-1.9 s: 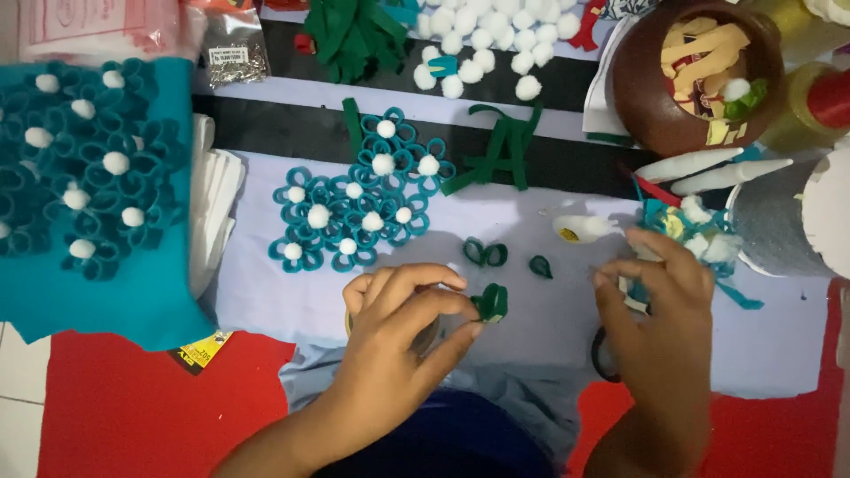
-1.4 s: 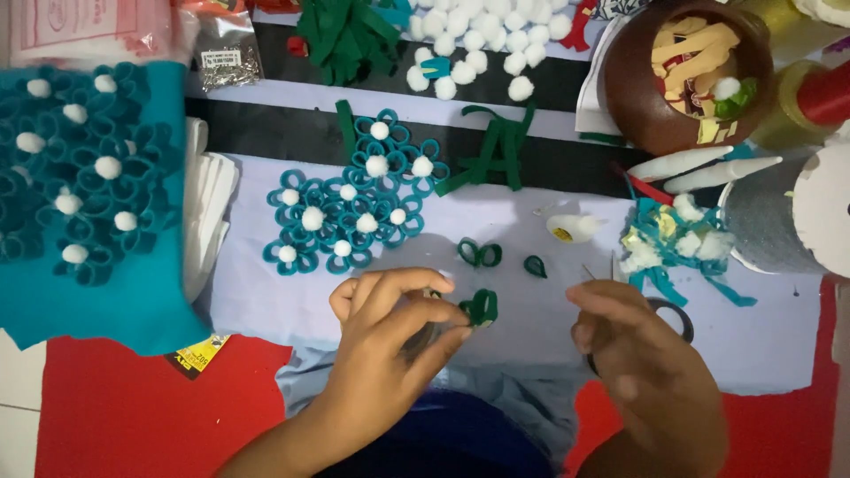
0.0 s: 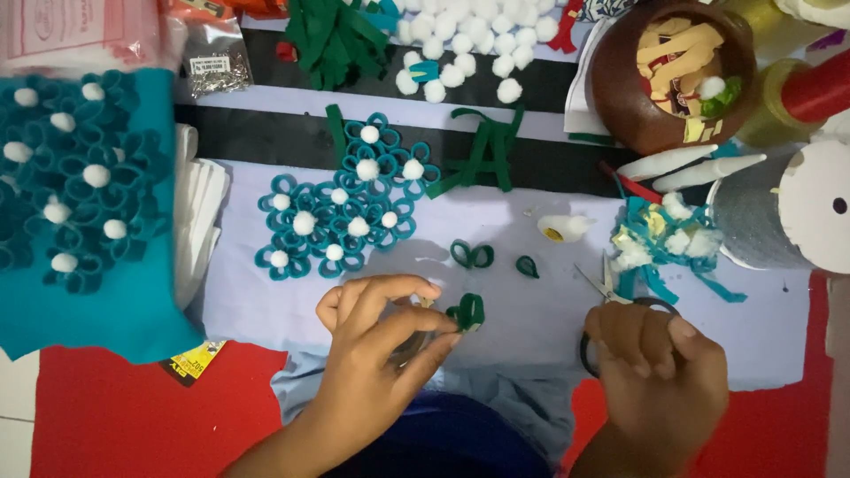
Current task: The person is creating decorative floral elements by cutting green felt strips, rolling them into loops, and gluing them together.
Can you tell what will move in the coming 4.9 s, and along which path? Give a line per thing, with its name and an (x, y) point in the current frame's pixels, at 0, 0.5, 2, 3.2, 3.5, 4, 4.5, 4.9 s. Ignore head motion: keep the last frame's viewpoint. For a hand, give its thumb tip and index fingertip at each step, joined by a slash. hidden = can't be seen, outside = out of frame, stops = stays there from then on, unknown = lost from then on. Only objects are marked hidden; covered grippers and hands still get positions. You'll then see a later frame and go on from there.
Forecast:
white glue bottle with yellow label: (564, 228) (564, 228) (564, 228) (628, 332) (623, 359) (618, 360) stops
green felt double loop: (467, 313) (464, 313) (467, 311) (486, 321) (491, 329) stops
left hand: (460, 346)/(452, 337) (458, 344)/(451, 337) (461, 343)/(452, 334) (471, 354)/(466, 341) (479, 364)/(470, 355) stops
right hand: (684, 323)/(666, 370) (651, 336)/(641, 322) (657, 339)/(655, 368) (630, 370)/(627, 325) (640, 380)/(630, 350) (629, 364)/(628, 356) stops

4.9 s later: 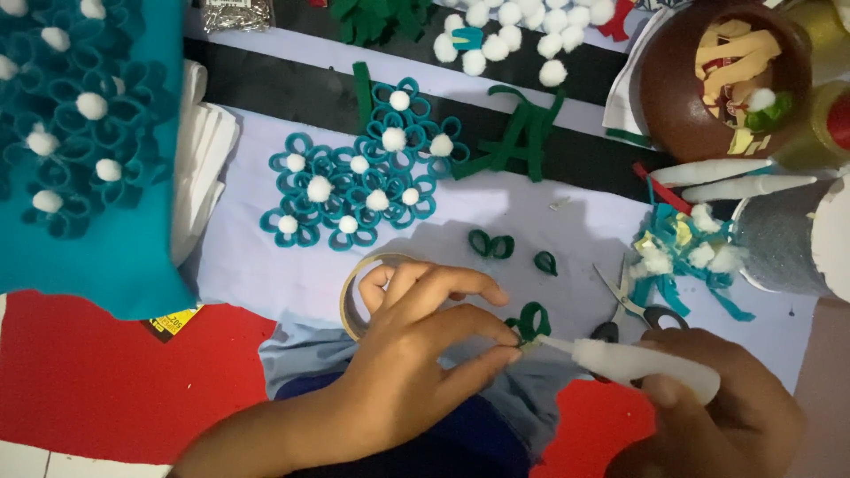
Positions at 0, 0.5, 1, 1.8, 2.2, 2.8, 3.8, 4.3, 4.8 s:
white glue bottle with yellow label: (643, 366) (644, 369) (645, 361) (637, 357) (679, 324) (653, 279) (605, 241) stops
green felt double loop: (529, 325) (527, 321) (526, 322) (524, 320) (516, 320) (494, 307) (497, 303) (507, 310) (518, 320)
single green felt loop: (546, 263) (546, 263) (546, 263) (546, 263) (546, 263) (546, 263) (546, 263) (555, 270) (554, 342)
left hand: (509, 363)/(505, 352) (508, 361)/(504, 350) (507, 361)/(505, 349) (506, 359)/(503, 348) (498, 352)/(493, 346) (484, 343)/(475, 330) (484, 341)/(477, 327) (492, 344)/(488, 334) (500, 350)/(508, 339)
right hand: (655, 373)/(650, 361) (653, 380)/(654, 360) (662, 376)/(655, 353) (645, 372)/(647, 348) (704, 341)/(689, 309) (659, 302)/(629, 268) (579, 303)/(577, 290) (556, 297)/(557, 280) (551, 371)/(554, 366)

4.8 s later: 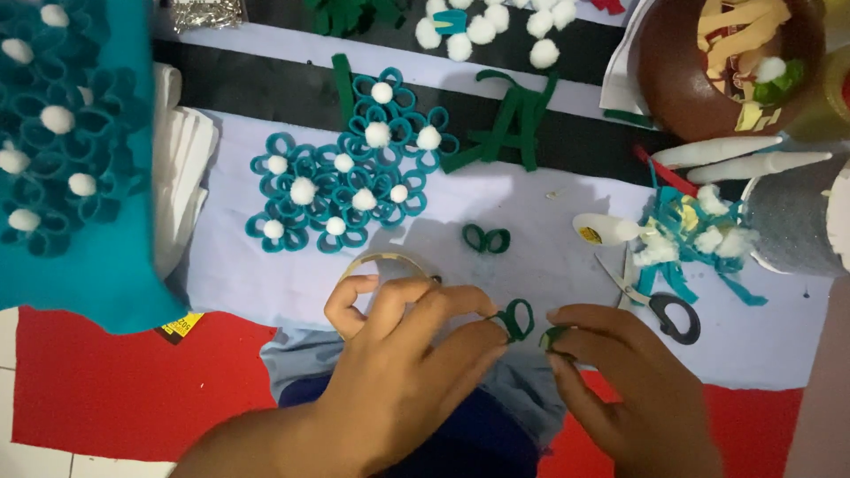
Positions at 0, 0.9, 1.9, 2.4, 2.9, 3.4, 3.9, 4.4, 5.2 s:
green felt double loop: (514, 321) (517, 323) (510, 320) (512, 319) (511, 319) (511, 316) (510, 315) (508, 314) (497, 295)
single green felt loop: (555, 339) (549, 338) (543, 325) (546, 326) (543, 325) (539, 326) (538, 324) (536, 324) (511, 306)
left hand: (496, 354)/(503, 342) (484, 354)/(495, 339) (487, 353)/(501, 344) (485, 348)/(501, 341) (486, 350)/(502, 339) (485, 345)/(501, 335) (486, 347)/(503, 334) (480, 346)/(499, 336) (468, 329)/(490, 316)
right hand: (553, 369)/(556, 363) (551, 380)/(554, 368) (538, 370)/(543, 343) (550, 369)/(547, 349) (545, 367)/(544, 344) (551, 366)/(550, 338) (546, 359)/(545, 339) (537, 364)/(546, 341) (528, 343)/(529, 322)

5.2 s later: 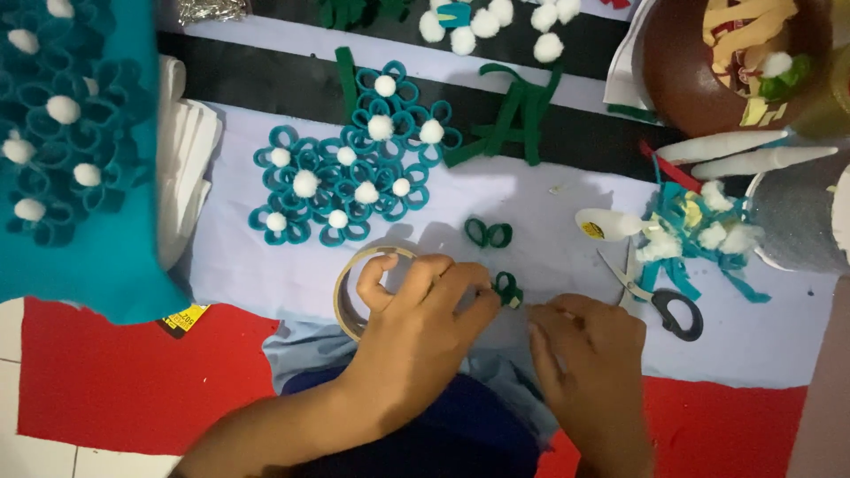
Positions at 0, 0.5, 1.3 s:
left hand: (470, 321)/(492, 307) (462, 316)/(482, 296) (463, 312)/(486, 271)
right hand: (530, 335)/(531, 313) (518, 331)/(511, 304) (502, 321)/(505, 297)

